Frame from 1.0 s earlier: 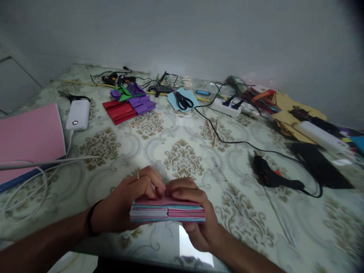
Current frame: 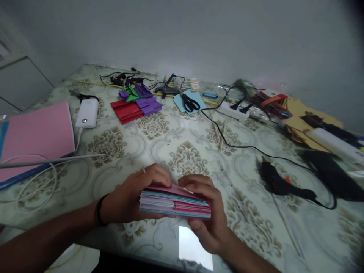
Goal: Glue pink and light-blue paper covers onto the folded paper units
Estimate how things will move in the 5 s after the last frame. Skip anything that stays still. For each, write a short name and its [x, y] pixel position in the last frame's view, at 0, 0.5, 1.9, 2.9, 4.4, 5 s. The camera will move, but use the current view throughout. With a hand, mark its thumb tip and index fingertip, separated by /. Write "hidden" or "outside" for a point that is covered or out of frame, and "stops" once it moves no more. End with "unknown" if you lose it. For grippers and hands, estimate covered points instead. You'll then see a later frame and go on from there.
folded paper stack with pink and light-blue covers: [175, 202] [173, 196] [173, 197] [173, 198] [172, 193] [174, 194]
left hand: [173, 223]/[172, 190] [172, 214]/[169, 190] [174, 213]/[174, 191] [168, 209]/[168, 195] [171, 201]/[168, 187] [167, 195]/[172, 185]
right hand: [190, 221]/[185, 189] [197, 209]/[188, 191] [185, 203]/[193, 193] [194, 203]/[190, 196] [194, 200]/[196, 194] [196, 209]/[198, 181]

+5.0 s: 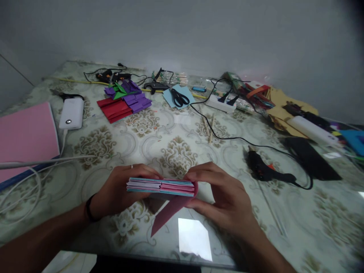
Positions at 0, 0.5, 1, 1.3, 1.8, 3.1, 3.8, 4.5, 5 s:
folded paper stack with pink and light-blue covers: [162, 191] [158, 196] [148, 196] [142, 186] [144, 186] [162, 172] [162, 170] [175, 166] [155, 181]
left hand: [156, 192]/[161, 182] [155, 190]/[152, 187] [151, 182]/[152, 178] [144, 172]/[147, 173] [126, 168]/[139, 172] [150, 175]/[156, 167] [152, 172]/[154, 169] unknown
right hand: [183, 204]/[184, 176] [184, 220]/[168, 191] [170, 185]/[160, 162] [153, 169]/[151, 165] [148, 173]/[156, 168] [172, 177]/[178, 174] [184, 180]/[173, 168] [185, 181]/[191, 184] [169, 194]/[165, 182]

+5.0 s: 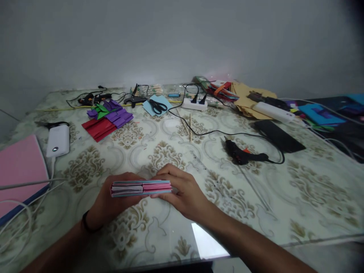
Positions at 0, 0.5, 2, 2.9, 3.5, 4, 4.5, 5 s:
folded paper stack with pink and light-blue covers: [141, 188] [140, 200] [150, 195] [147, 206] [145, 175] [147, 196] [153, 189] [154, 210]
left hand: [146, 193]/[146, 186] [138, 208]/[147, 193] [139, 204]/[141, 194] [143, 208]/[151, 201] [134, 182]/[130, 180] [136, 196]/[149, 186] [145, 194]/[145, 192] [145, 197]/[137, 202]
right hand: [150, 196]/[148, 187] [159, 204]/[148, 192] [159, 197]/[153, 193] [159, 201]/[147, 206] [167, 165]/[167, 168] [160, 207]/[153, 199] [156, 194]/[156, 180] [150, 231]/[147, 199]

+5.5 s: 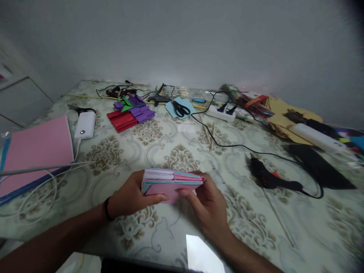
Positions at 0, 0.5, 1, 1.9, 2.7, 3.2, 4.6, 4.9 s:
folded paper stack with pink and light-blue covers: [171, 184] [173, 194] [171, 212] [174, 192] [172, 184] [171, 182] [164, 185] [165, 180]
left hand: [168, 197]/[169, 182] [169, 202]/[166, 194] [162, 204]/[153, 200] [166, 198]/[163, 196] [166, 187]/[166, 177] [166, 184]/[162, 181] [159, 172]/[157, 173] [163, 176]/[162, 171]
right hand: [179, 186]/[183, 184] [186, 200]/[177, 181] [169, 230]/[161, 195] [170, 196]/[167, 187] [184, 170]/[180, 165] [181, 175]/[186, 160] [170, 182]/[167, 176] [171, 178]/[168, 175]

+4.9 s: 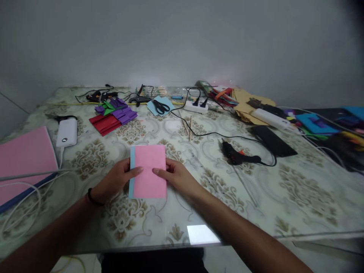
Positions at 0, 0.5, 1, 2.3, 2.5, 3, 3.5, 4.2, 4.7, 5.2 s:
folded paper stack with pink and light-blue covers: [148, 172] [129, 179] [151, 167] [150, 161] [150, 161] [150, 162] [150, 160] [144, 166] stops
black hot glue gun: [235, 155] [235, 155] [234, 155] [175, 129] [166, 132] [168, 133] [167, 138] [162, 147] [162, 146] [165, 143]
left hand: [146, 168]/[147, 166] [134, 175]/[139, 171] [153, 155]/[168, 157] [154, 164]/[163, 164] [155, 164]/[164, 163] [150, 160]/[155, 161] [137, 164]/[144, 165] [106, 179]/[120, 177] [149, 183]/[147, 168] [151, 177]/[147, 169]
right hand: [152, 168]/[152, 168] [233, 146]/[232, 151] [242, 161]/[236, 148] [167, 133]/[167, 139] [158, 134]/[158, 141] [160, 136]/[159, 142] [159, 143]/[156, 144] [154, 152]/[150, 152] [154, 152]/[150, 153] [158, 145]/[155, 149]

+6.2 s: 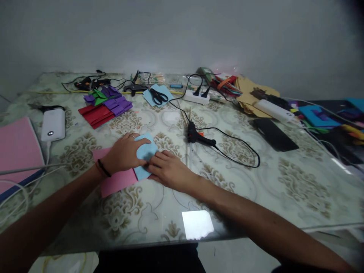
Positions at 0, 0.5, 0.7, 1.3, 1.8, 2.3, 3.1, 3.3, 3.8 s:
black hot glue gun: [197, 136] [197, 136] [197, 136] [197, 136] [196, 136] [185, 123] [142, 135] [143, 135] [146, 134]
left hand: [145, 159]/[150, 143] [148, 159]/[149, 142] [147, 156]/[149, 142] [145, 166]/[152, 155] [145, 169]/[153, 157] stops
right hand: [147, 176]/[149, 171] [147, 174]/[143, 171] [146, 175]/[142, 171] [163, 160]/[155, 155] [199, 143]/[196, 136] [177, 129]/[184, 133] [138, 143]/[137, 140] [139, 143]/[137, 140] [142, 142]/[139, 140]

